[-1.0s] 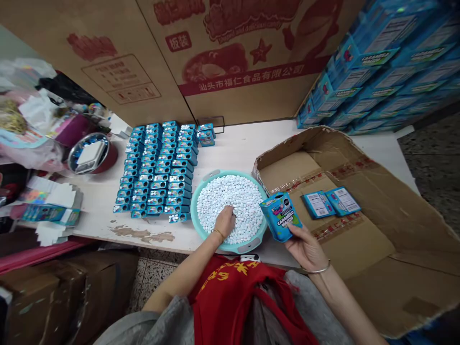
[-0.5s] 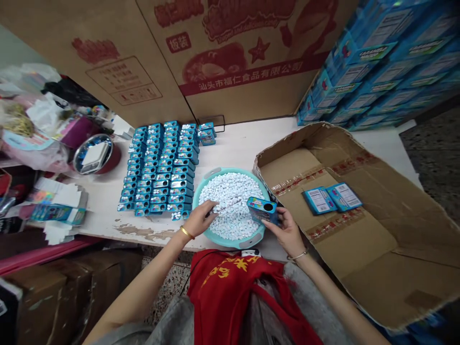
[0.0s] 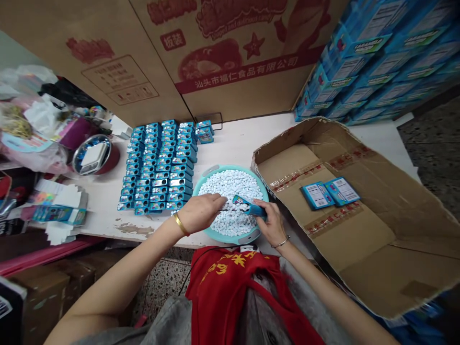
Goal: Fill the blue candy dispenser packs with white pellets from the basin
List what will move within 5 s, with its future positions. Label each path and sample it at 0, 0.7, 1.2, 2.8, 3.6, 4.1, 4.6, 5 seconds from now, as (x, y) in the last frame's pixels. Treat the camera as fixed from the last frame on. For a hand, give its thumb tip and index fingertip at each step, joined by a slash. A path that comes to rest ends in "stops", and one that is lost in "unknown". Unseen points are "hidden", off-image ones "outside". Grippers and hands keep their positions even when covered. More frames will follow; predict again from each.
narrow metal scoop: (234, 205) (223, 202) (226, 203) (217, 209) (214, 199) (236, 202) (229, 207) (237, 206)
blue candy dispenser pack: (249, 207) (260, 201) (263, 202) (259, 206) (253, 202) (264, 200) (250, 202) (244, 205)
left hand: (221, 210)/(226, 207) (217, 207)/(222, 205) (219, 210)/(222, 204) (215, 220)/(218, 212) (205, 205)/(209, 203) (233, 209)/(237, 202) (219, 211)/(222, 206) (227, 212)/(226, 213)
right hand: (259, 215)/(254, 203) (263, 212)/(268, 202) (265, 213)/(268, 201) (258, 219)/(262, 206) (260, 212)/(258, 199) (263, 211)/(270, 201) (259, 212)/(255, 199) (254, 215)/(248, 202)

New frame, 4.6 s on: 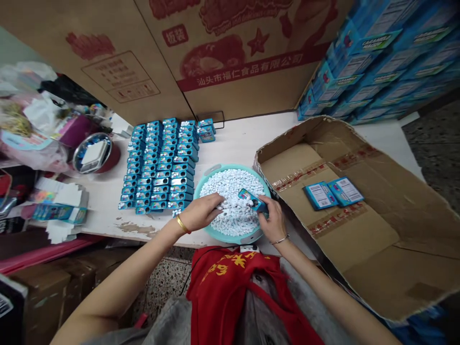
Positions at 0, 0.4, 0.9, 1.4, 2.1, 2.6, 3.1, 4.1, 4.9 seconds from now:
narrow metal scoop: (231, 207) (240, 205) (250, 189) (211, 130) (213, 220) (236, 207) (231, 208) (236, 195) (240, 202)
blue candy dispenser pack: (253, 201) (246, 205) (246, 198) (209, 138) stops
blue candy dispenser pack: (320, 196) (320, 196) (320, 196) (312, 191) (299, 204) (270, 212) (252, 206) (265, 205) (250, 205)
left hand: (222, 211)/(224, 205) (230, 212)/(229, 213) (239, 196)/(241, 187) (206, 137)/(205, 132) (207, 225)/(212, 224) (234, 210)/(235, 204) (223, 213)/(226, 208) (230, 202)/(234, 197) (228, 206)/(233, 206)
right hand: (262, 212)/(258, 198) (257, 214)/(251, 201) (247, 203)/(251, 188) (298, 191)/(320, 185) (307, 199)/(287, 192) (266, 217)/(271, 207) (257, 213)/(254, 201) (264, 213)/(269, 202) (258, 213)/(252, 200)

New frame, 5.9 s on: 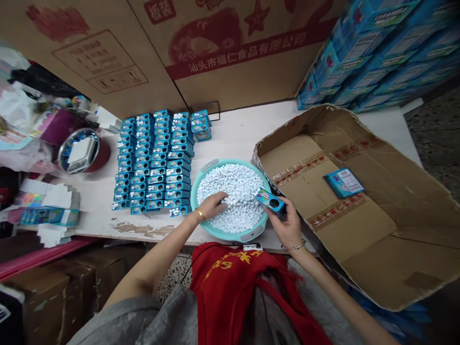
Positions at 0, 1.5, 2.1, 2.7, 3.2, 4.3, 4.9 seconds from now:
narrow metal scoop: (236, 200) (234, 204) (237, 203) (252, 194) (218, 126) hidden (236, 199)
blue candy dispenser pack: (270, 201) (266, 200) (252, 202) (245, 202) (215, 134) (205, 141) (205, 141)
blue candy dispenser pack: (344, 182) (344, 182) (344, 182) (344, 182) hidden (283, 223) (281, 271)
left hand: (226, 205)/(230, 198) (232, 209)/(236, 203) (224, 209)/(227, 205) (238, 206)/(243, 187) (210, 136)/(209, 131) unknown
right hand: (268, 210)/(274, 199) (264, 208)/(271, 196) (257, 211)/(252, 198) (246, 207)/(245, 194) unknown

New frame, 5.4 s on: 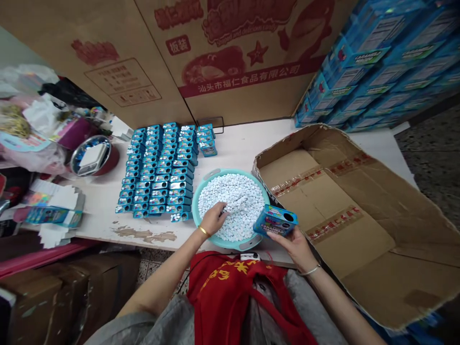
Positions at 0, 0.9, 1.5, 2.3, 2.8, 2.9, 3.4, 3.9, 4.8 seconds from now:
narrow metal scoop: (233, 205) (241, 209) (238, 201) (239, 210) (216, 188) (221, 193) (232, 211) (243, 211) (233, 211)
blue candy dispenser pack: (276, 221) (251, 214) (265, 205) (251, 211) (257, 210) (260, 210) (268, 209) (251, 212) (266, 209)
left hand: (229, 213)/(228, 207) (228, 215)/(233, 212) (232, 207)/(235, 202) (225, 214)/(229, 212) (207, 194)/(211, 193) (215, 197)/(220, 197) (225, 216)/(226, 210) (228, 217)/(229, 216) (229, 219)/(232, 213)
right hand: (270, 233)/(274, 219) (257, 222)/(254, 210) (262, 214)/(269, 207) (259, 220)/(257, 208) (262, 219)/(263, 208) (262, 219)/(266, 207) (265, 218)/(272, 210) (259, 222)/(258, 210) (264, 218)/(270, 209)

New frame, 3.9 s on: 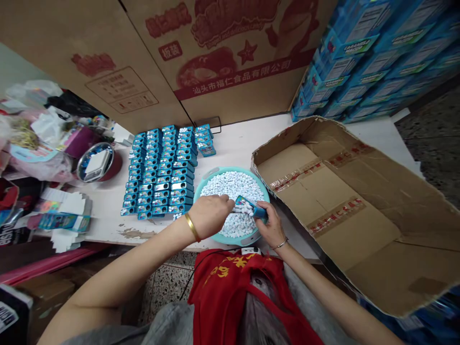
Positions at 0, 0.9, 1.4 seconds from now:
blue candy dispenser pack: (251, 208) (265, 203) (254, 207)
right hand: (258, 217)/(257, 205) (263, 212)/(269, 204) (258, 217)/(258, 206)

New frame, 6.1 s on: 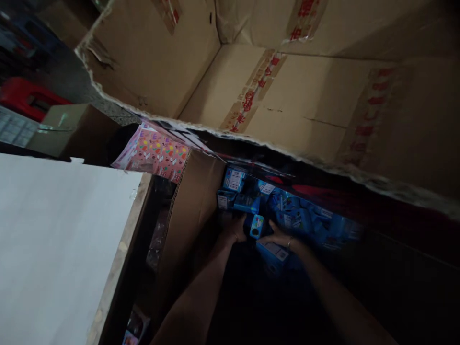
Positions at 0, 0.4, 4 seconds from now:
bunch of blue candy packs: (262, 237) (287, 270) hidden
right hand: (257, 239)/(261, 220) (278, 276)/(276, 230) unknown

